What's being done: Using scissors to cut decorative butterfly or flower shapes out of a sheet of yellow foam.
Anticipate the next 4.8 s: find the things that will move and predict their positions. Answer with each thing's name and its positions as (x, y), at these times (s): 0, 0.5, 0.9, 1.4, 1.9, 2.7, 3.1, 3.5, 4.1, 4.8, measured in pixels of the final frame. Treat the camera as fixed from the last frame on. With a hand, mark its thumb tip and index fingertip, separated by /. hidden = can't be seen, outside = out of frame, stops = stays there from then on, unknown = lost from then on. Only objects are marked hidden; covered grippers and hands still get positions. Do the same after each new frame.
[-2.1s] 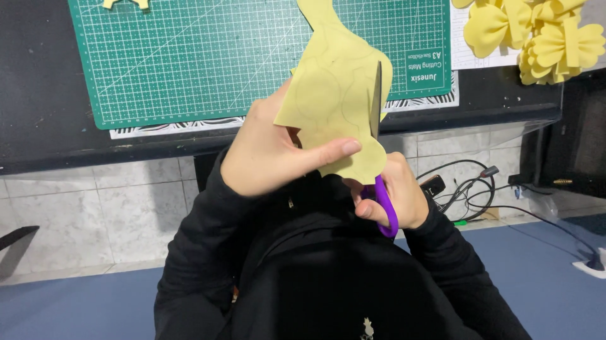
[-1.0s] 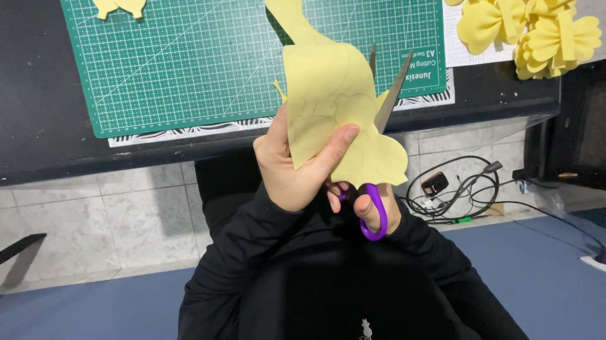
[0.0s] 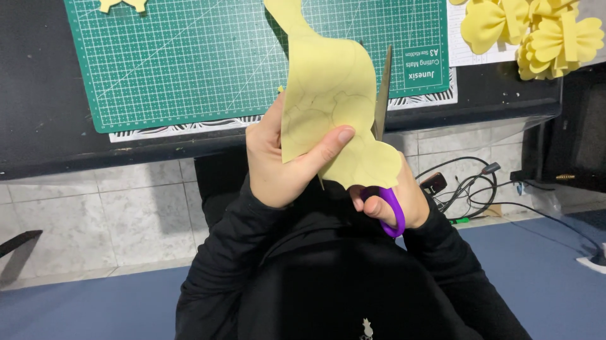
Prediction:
left hand: (345, 137)/(325, 88) (350, 138)/(336, 105) (349, 139)/(336, 96) (341, 128)/(327, 80) (351, 139)/(338, 85) (344, 145)/(337, 89) (344, 141)/(338, 90) (344, 142)/(337, 79) (346, 149)/(343, 82) (343, 155)/(347, 87)
right hand: (366, 206)/(350, 187) (372, 208)/(354, 197) (373, 205)/(363, 198) (372, 219)/(361, 198) (383, 205)/(363, 192) (376, 211)/(385, 196) (378, 216)/(379, 194) (379, 216)/(382, 192) (384, 225)/(382, 190) (386, 224)/(395, 193)

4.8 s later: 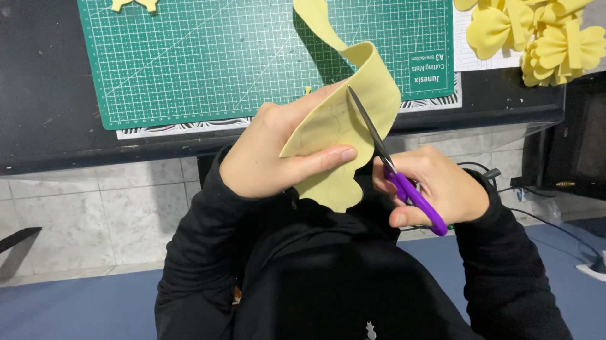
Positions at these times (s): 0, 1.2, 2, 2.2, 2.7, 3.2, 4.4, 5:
left hand: (348, 157)/(354, 90) (348, 165)/(360, 93) (349, 138)/(337, 104) (348, 138)/(348, 133) (348, 142)/(346, 141) (359, 137)/(343, 156) (323, 126)/(305, 145) (320, 133)/(305, 140)
right hand: (389, 227)/(397, 197) (392, 228)/(414, 194) (362, 207)/(371, 193) (360, 205)/(358, 199) (357, 204)/(361, 199) (350, 203)/(367, 199) (379, 205)/(383, 185) (374, 214)/(396, 186)

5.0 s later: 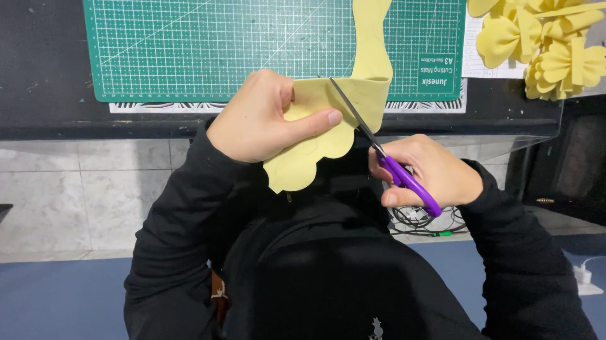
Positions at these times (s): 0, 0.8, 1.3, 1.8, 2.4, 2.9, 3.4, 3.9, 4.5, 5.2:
left hand: (332, 120)/(314, 127) (323, 65)/(338, 15) (359, 105)/(355, 92) (341, 96)/(334, 99) (326, 71)/(328, 75) (335, 97)/(334, 100) (333, 107)/(338, 99) (338, 108)/(341, 99) (338, 98)/(333, 98) (343, 110)/(340, 107)
right hand: (378, 208)/(398, 183) (391, 170)/(388, 166) (360, 151)/(355, 159) (323, 164)/(344, 159) (322, 181)/(342, 164) (360, 196)/(367, 173) (359, 197)/(366, 173) (356, 197)/(372, 176) (349, 197)/(362, 180) (358, 190)/(342, 174)

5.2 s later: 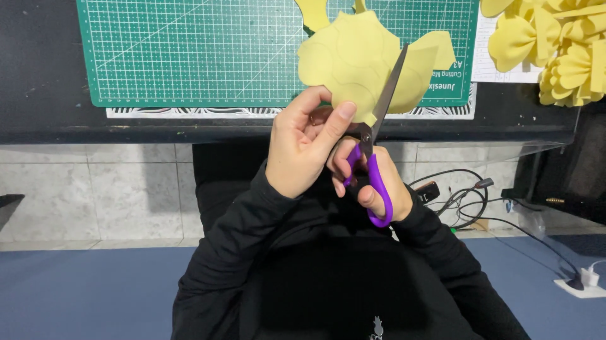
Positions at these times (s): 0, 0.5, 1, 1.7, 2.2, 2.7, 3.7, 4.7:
left hand: (350, 113)/(347, 110) (346, 111)/(345, 103) (356, 110)/(330, 61) (355, 113)/(340, 63) (363, 115)/(353, 49) (361, 120)/(357, 51) (366, 122)/(367, 38) (367, 123)/(384, 35)
right hand: (364, 197)/(347, 177) (358, 195)/(355, 182) (363, 194)/(351, 173) (360, 198)/(367, 187) (378, 200)/(368, 179) (379, 209)/(386, 191) (386, 215)/(399, 189) (397, 219)/(410, 187)

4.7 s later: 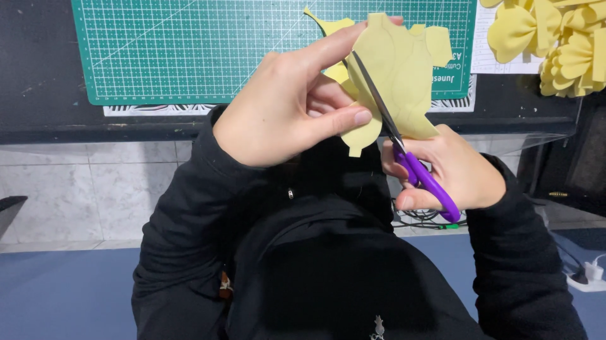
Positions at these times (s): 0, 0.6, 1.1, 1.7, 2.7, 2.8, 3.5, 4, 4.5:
left hand: (360, 116)/(374, 26) (362, 116)/(383, 24) (363, 123)/(387, 35) (364, 120)/(384, 40) (346, 131)/(342, 132) (345, 130)/(343, 132) (353, 133)/(345, 136) (359, 126)/(359, 121) (357, 128)/(358, 123)
right hand: (392, 213)/(406, 181) (406, 210)/(408, 167) (405, 213)/(420, 170) (407, 210)/(429, 173) (348, 211)/(355, 195) (345, 210)/(352, 195) (346, 205)/(357, 196) (352, 206)/(352, 186) (348, 204)/(358, 192)

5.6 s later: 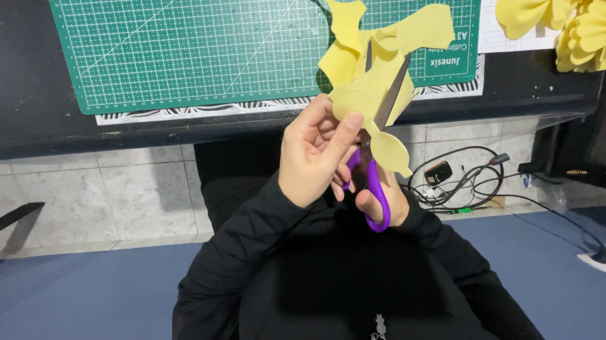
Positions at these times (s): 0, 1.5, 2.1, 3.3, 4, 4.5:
left hand: (354, 119)/(355, 117) (340, 112)/(348, 117) (347, 117)/(354, 122) (352, 111)/(355, 129) (359, 113)/(360, 134) (359, 125)/(355, 140)
right hand: (364, 199)/(338, 176) (366, 202)/(355, 188) (370, 203)/(363, 193) (366, 211)/(375, 192) (380, 218)/(381, 189) (384, 218)/(384, 186)

